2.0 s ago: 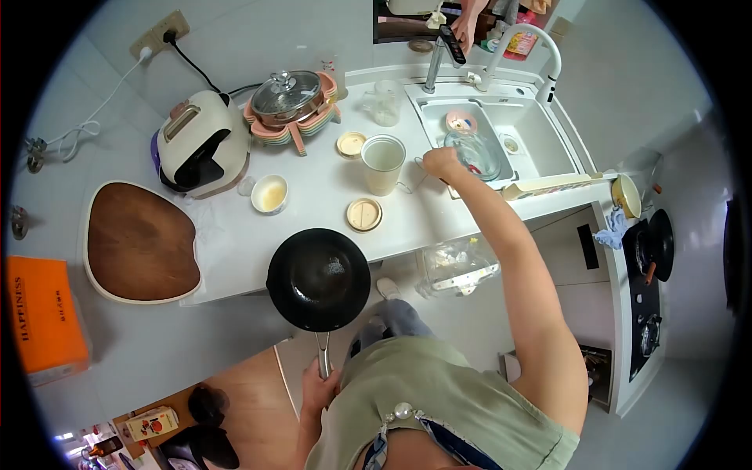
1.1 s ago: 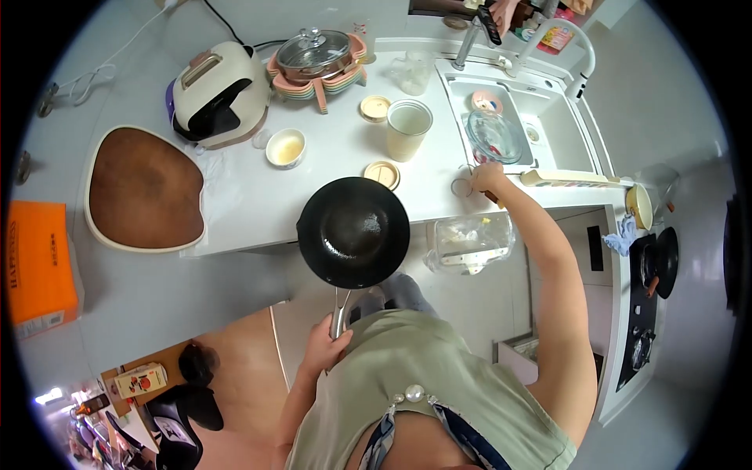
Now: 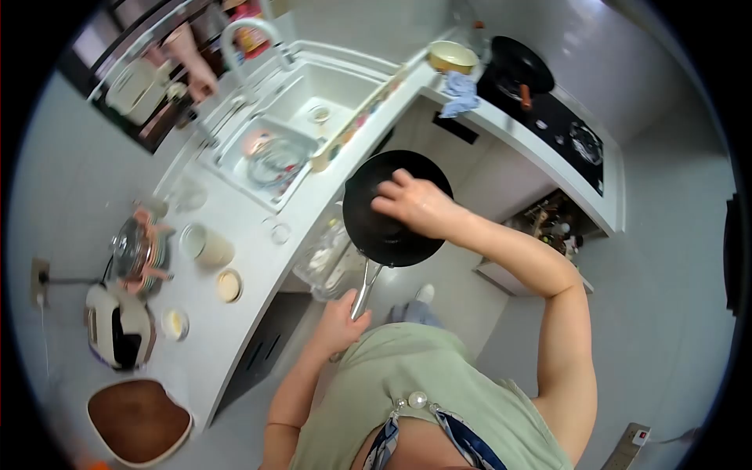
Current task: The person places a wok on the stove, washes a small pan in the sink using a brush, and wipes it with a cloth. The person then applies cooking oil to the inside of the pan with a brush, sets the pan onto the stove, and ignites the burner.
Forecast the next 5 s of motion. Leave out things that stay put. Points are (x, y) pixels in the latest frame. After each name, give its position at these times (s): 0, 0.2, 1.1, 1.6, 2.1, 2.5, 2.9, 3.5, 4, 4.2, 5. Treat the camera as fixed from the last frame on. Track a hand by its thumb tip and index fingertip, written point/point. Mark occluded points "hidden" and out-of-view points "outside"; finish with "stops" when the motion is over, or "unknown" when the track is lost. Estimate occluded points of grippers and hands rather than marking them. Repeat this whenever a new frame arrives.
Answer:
small black pan with steel handle: (397, 208) (484, 191) (571, 160) (542, 157) (527, 153) (558, 154) (579, 162) (577, 162) (587, 146) (586, 144) (606, 115)
round wooden bristle brush: (429, 204) (472, 212) (559, 165) (548, 159) (531, 156) (566, 149) (575, 176) (575, 152) (577, 133) (580, 144) (599, 93)
left hand: (369, 313)/(358, 314) (442, 276)/(434, 274) (536, 182)/(532, 179) (506, 166)/(502, 163) (506, 179)/(501, 176) (536, 179)/(532, 176) (554, 184)/(551, 181) (550, 180)/(546, 177) (557, 168)/(554, 166) (556, 166)/(553, 163) (575, 135)/(570, 130)
right hand: (405, 215)/(391, 207) (479, 202)/(469, 192) (558, 169)/(561, 161) (560, 114)/(566, 120) (541, 116)/(542, 130) (571, 154)/(572, 145) (578, 179)/(576, 168) (574, 162)/(574, 159) (581, 134)/(585, 130) (582, 136)/(584, 136) (606, 96)/(609, 92)

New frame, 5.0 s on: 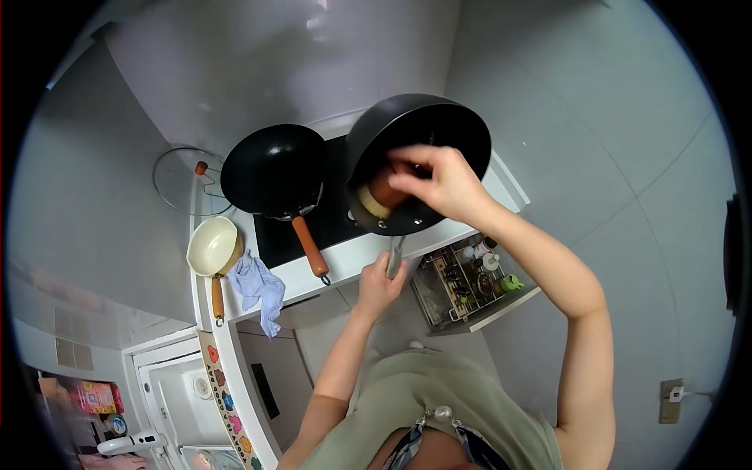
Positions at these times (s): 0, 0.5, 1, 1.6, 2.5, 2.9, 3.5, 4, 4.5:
small black pan with steel handle: (417, 164) (405, 156) (423, 165) (439, 197) (454, 206) (460, 212) (457, 215) (463, 227) (443, 226)
round wooden bristle brush: (383, 192) (430, 179) (436, 171) (441, 164) (452, 227) (456, 251) (429, 232) (445, 201) (452, 212)
left hand: (403, 262)/(392, 263) (392, 250)/(384, 252) (404, 264)/(393, 264) (421, 296)/(419, 289) (430, 301)/(420, 301) (429, 304)/(421, 302) (431, 305)/(422, 302) (432, 311)/(422, 312) (426, 312)/(419, 310)
right hand: (400, 183)/(397, 156) (430, 174)/(418, 152) (439, 170)/(426, 158) (448, 201)/(444, 193) (461, 205)/(464, 201) (461, 234)/(451, 225) (444, 234)/(439, 218) (460, 220)/(449, 209) (453, 233)/(448, 228)

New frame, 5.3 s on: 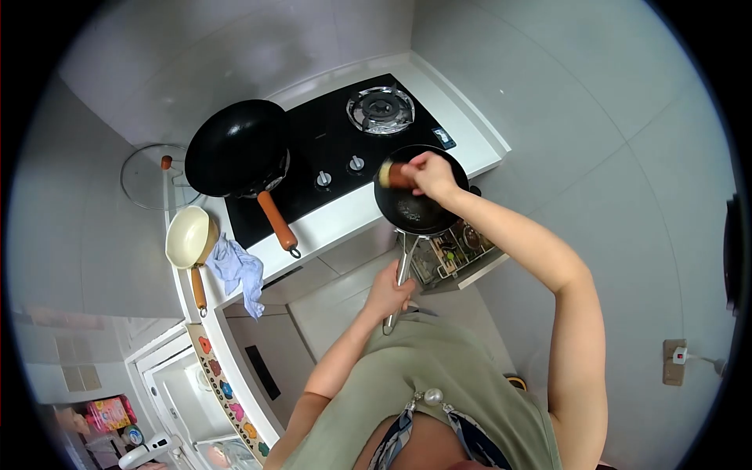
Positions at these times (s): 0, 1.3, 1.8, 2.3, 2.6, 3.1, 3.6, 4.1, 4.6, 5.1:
small black pan with steel handle: (421, 190) (414, 189) (396, 188) (376, 188) (385, 181) (393, 182) (392, 179) (386, 178) (398, 176) (389, 175)
round wooden bristle brush: (396, 175) (418, 179) (384, 196) (400, 215) (376, 220) (384, 208) (376, 225) (387, 207) (384, 213) (382, 214)
left hand: (412, 281)/(408, 278) (402, 281)/(393, 284) (389, 280)/(379, 284) (366, 283)/(356, 278) (364, 276)/(355, 274) (366, 277)/(357, 276) (370, 279)/(359, 280) (371, 278)/(357, 282) (375, 277)/(364, 280) (378, 277)/(369, 280)
right hand: (403, 174)/(411, 172) (422, 200)/(418, 195) (393, 196)/(390, 190) (397, 203)/(390, 190) (382, 211)/(379, 198) (382, 198)/(382, 181) (361, 198)/(380, 205) (364, 194)/(384, 183) (365, 190)/(388, 191) (363, 193)/(381, 184)

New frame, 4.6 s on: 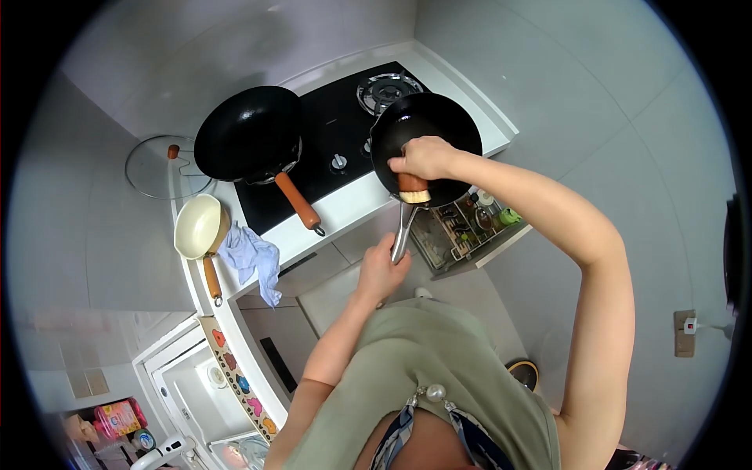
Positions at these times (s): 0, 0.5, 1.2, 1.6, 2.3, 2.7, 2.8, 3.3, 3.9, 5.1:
small black pan with steel handle: (425, 149) (418, 148) (400, 157) (423, 168) (419, 149) (434, 154) (432, 158) (419, 149) (423, 156) (429, 160)
round wooden bristle brush: (412, 186) (413, 185) (448, 149) (391, 122) (443, 113) (395, 142) (388, 159) hidden hidden (389, 157)
left hand: (405, 250)/(394, 253) (410, 249)/(402, 253) (400, 254)/(393, 255) (408, 266)/(402, 266) (405, 253)/(395, 253) (408, 259)/(400, 258) (404, 260)/(396, 259) (399, 253)/(391, 251) (405, 259)/(395, 260) (409, 262)/(401, 261)
right hand: (394, 163)/(414, 166) (395, 164)/(410, 156) (442, 156)/(446, 139) (417, 143)/(402, 141) (444, 146)/(441, 143) (422, 172)/(421, 169) (424, 182)/(424, 179) (441, 161)/(434, 155) (422, 166)/(409, 154) (393, 147)/(394, 147)

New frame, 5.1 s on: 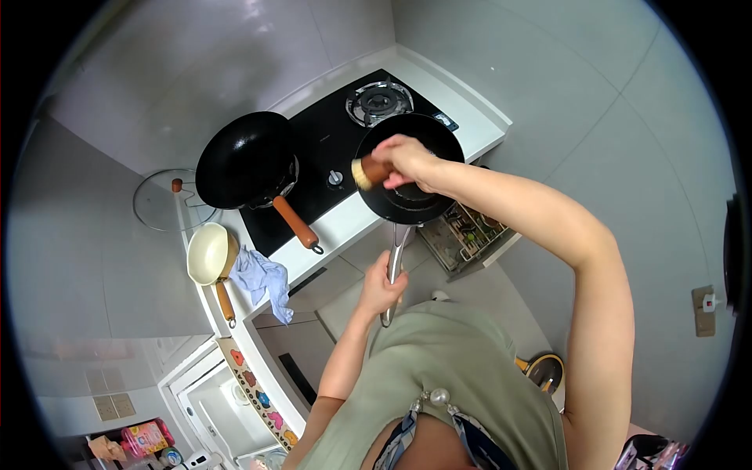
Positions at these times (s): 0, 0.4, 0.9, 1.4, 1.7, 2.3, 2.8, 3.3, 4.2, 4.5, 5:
small black pan with steel handle: (409, 169) (407, 171) (417, 171) (418, 134) (382, 92) (376, 83) stops
round wooden bristle brush: (371, 172) (376, 144) (391, 197) (422, 142) (502, 104) (490, 126) (461, 118) (384, 169) (367, 236) (370, 240) (365, 249)
left hand: (405, 272)/(397, 272) (404, 274)/(396, 274) (404, 266)/(394, 267) (412, 212)/(403, 211) (410, 137)/(407, 141) (415, 102)/(412, 106) (406, 109)/(404, 114) (397, 170)/(384, 164) (376, 244)/(374, 237) (379, 251)/(378, 243) (376, 258)/(373, 251)
right hand: (373, 162)/(375, 161) (399, 170)/(394, 167) (391, 194)/(384, 183) (430, 121)/(423, 123) (499, 83)/(494, 90) (488, 107)/(485, 114) (467, 102)/(456, 106) (396, 161)/(379, 172) (366, 162)/(368, 161) (369, 164)/(372, 162) (356, 161)/(362, 153)

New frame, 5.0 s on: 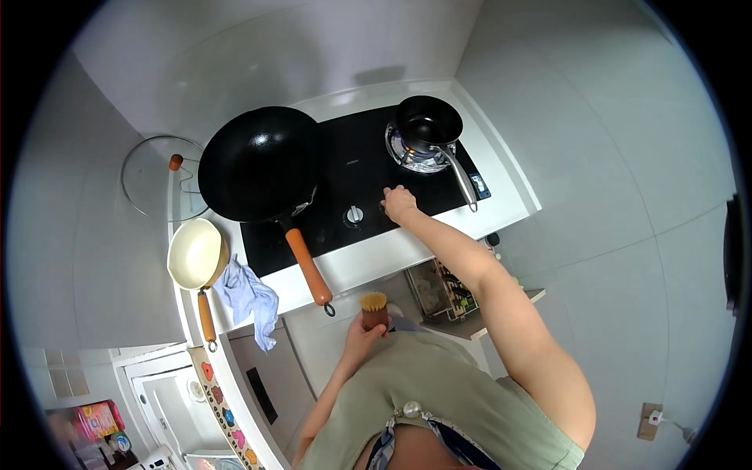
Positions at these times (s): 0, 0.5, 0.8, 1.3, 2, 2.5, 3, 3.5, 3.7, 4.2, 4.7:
right hand: (382, 202)/(389, 195) (386, 206)/(386, 196) (386, 206)/(386, 196) (387, 199)/(394, 186) (453, 184)/(464, 181) (453, 187)/(464, 182) (462, 185)/(472, 179) (459, 189)/(474, 177) (458, 188)/(479, 173) (446, 199)/(456, 188) (469, 182)/(476, 180)

